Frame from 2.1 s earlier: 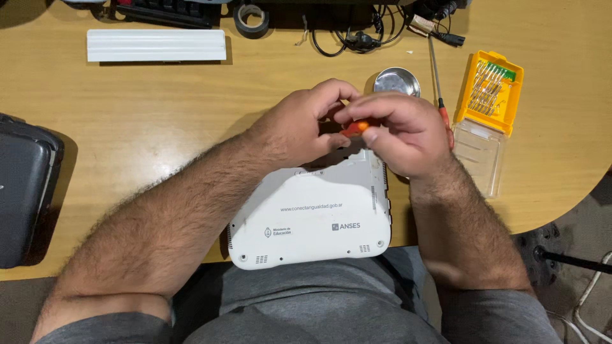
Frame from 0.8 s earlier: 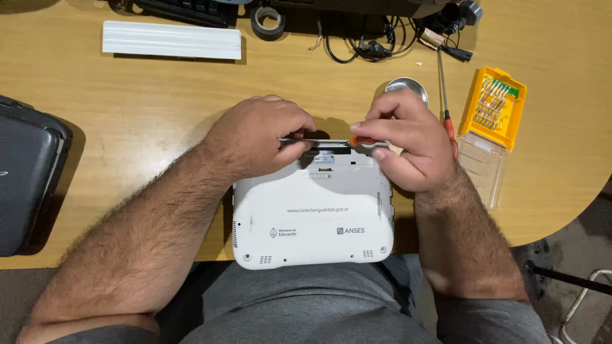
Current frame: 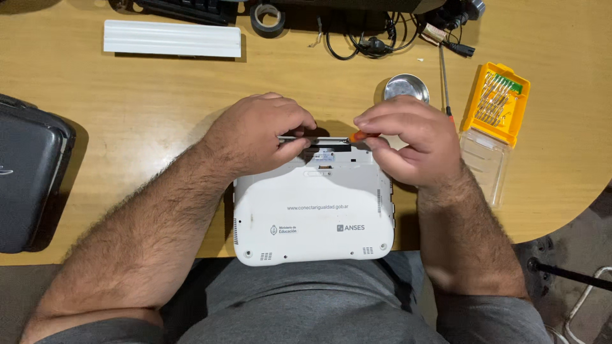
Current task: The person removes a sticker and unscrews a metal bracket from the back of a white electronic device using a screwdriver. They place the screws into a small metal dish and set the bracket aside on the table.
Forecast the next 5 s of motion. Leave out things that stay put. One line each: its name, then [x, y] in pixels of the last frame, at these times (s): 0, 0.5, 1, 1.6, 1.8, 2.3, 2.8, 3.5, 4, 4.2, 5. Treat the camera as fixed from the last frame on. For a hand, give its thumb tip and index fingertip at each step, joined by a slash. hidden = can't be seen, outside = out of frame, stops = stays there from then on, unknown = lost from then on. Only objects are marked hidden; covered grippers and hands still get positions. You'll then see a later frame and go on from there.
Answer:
orange and red precision screwdriver: [361, 136] [338, 145] [312, 136] [299, 123] [296, 120] [294, 109] [294, 109] [297, 112] [298, 113] stops
left hand: [308, 141]/[312, 130] [337, 158]/[337, 133] [331, 150]/[331, 137] [325, 137]/[323, 117] [323, 134]/[320, 114] [314, 123]/[313, 113] [314, 123]/[313, 109] [316, 126]/[315, 111] [316, 127]/[316, 114] [316, 128]/[315, 115] [318, 131]/[317, 118]
right hand: [363, 133]/[358, 128] [356, 152]/[349, 152] [365, 150]/[364, 113] [342, 135]/[344, 132] [354, 129]/[357, 130] [422, 90]/[423, 88] [430, 95]/[425, 81] [396, 129]/[402, 107] [398, 128]/[402, 113] [395, 128]/[403, 94] [397, 128]/[404, 102]

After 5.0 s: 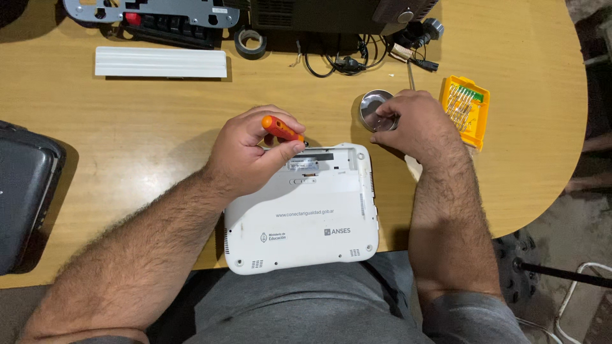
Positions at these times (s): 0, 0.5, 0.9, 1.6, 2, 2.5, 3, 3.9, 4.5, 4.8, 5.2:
orange and red precision screwdriver: [283, 130] [284, 131] [283, 130] [309, 146] [315, 154] [314, 150] [314, 150] [302, 149] [304, 152] [311, 152] [298, 151]
left hand: [301, 142]/[299, 131] [302, 143]/[301, 131] [301, 143]/[300, 131] [312, 157]/[315, 141] [310, 170]/[308, 147] [270, 141]/[280, 142] [272, 141]/[279, 141] [275, 152]/[275, 153] [276, 156]/[273, 154] [276, 154]/[274, 153] [275, 153]/[278, 152]
right hand: [374, 138]/[380, 115] [374, 140]/[379, 121] [376, 139]/[380, 124] [329, 173]/[330, 123] [310, 163]/[310, 142] [308, 155]/[311, 142] [307, 156]/[311, 141] [315, 149]/[301, 151] [318, 156]/[304, 149] [315, 161]/[325, 147] [317, 156]/[306, 161]

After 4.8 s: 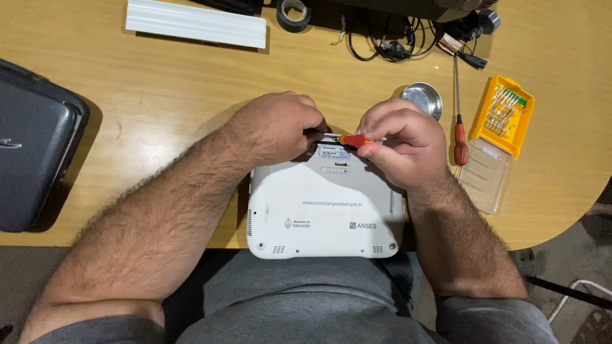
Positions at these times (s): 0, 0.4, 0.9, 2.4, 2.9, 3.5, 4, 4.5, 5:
orange and red precision screwdriver: [353, 140] [344, 138] [355, 143] [358, 137] [359, 138] [346, 119] [350, 133] [361, 132] [360, 140]
left hand: [308, 138]/[306, 136] [307, 136]/[310, 136] [351, 144]/[350, 134] [351, 151]/[370, 100] [355, 153]/[365, 97] [347, 134]/[361, 97] [351, 145]/[354, 123] [313, 109]/[326, 101] [312, 121]/[311, 116]
right hand: [356, 151]/[369, 137] [364, 146]/[350, 149] [368, 137]/[351, 139] [352, 143]/[353, 122] [355, 145]/[354, 127] [399, 115]/[397, 101] [359, 152]/[367, 118] [360, 135]/[361, 118] [355, 145]/[359, 131]

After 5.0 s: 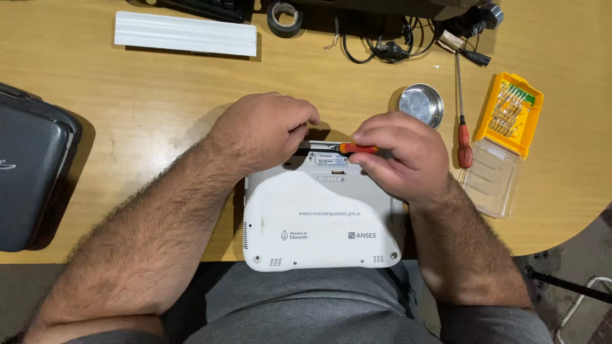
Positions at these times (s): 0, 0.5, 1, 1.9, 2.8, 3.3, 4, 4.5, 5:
orange and red precision screwdriver: [355, 148] [360, 146] [409, 128] [552, 87] [319, 144] [315, 145] [311, 146] [310, 140] [303, 140]
left hand: [306, 128]/[305, 124] [306, 130]/[310, 126] [349, 144]/[353, 117] [422, 113]/[414, 111] [282, 143]/[289, 136] stops
right hand: [349, 154]/[353, 140] [356, 149]/[359, 137] [414, 138]/[427, 116] [573, 75]/[599, 71] [310, 149]/[306, 136] [309, 152]/[310, 137] [312, 153]/[304, 139] [322, 138]/[310, 129] [326, 134]/[306, 141]

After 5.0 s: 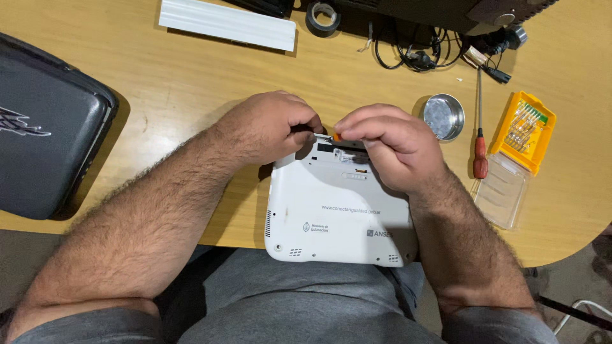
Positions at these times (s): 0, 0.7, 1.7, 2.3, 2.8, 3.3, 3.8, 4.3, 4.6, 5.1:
orange and red precision screwdriver: [339, 135] hidden [337, 133] [340, 135] [347, 137] [345, 137] [348, 137] [347, 138] [342, 124] [305, 93]
left hand: [313, 135]/[315, 132] [338, 137]/[339, 137] [337, 139]/[341, 119] [334, 134]/[346, 117] [348, 151]/[347, 110] [344, 144]/[355, 105] [345, 147]/[353, 107] [339, 146]/[346, 119] [344, 140]/[341, 127] [322, 113]/[320, 97]
right hand: [362, 130]/[343, 135] [365, 131]/[339, 141] [359, 131]/[337, 133] [355, 128]/[339, 129] [349, 138]/[341, 121] [344, 146]/[346, 129] [343, 146]/[342, 122] [358, 140]/[344, 125] [360, 135]/[370, 92] [341, 145]/[343, 142]

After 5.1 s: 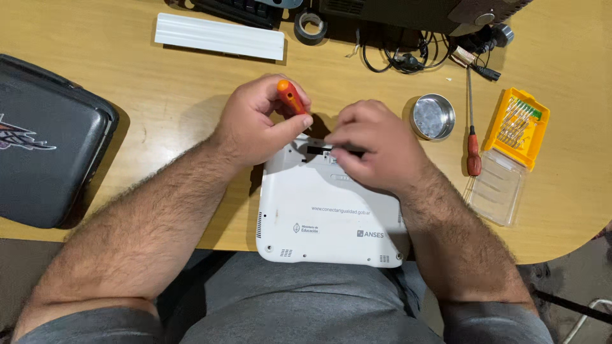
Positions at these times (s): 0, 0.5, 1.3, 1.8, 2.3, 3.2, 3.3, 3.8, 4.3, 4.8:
orange and red precision screwdriver: [293, 99] [336, 154] [339, 145] [337, 143] [336, 142] [336, 142] [337, 143] [336, 142] [327, 139] [331, 137]
left hand: [310, 118]/[307, 102] [337, 156]/[329, 146] [295, 124]/[299, 124] stops
right hand: [331, 148]/[333, 145] [324, 166]/[325, 144] [336, 147]/[335, 133] [337, 146]/[335, 131] [335, 146]/[335, 131] [337, 147]/[334, 132] [336, 147]/[334, 131] [336, 145]/[333, 131] [337, 140]/[329, 135] [346, 134]/[336, 130]

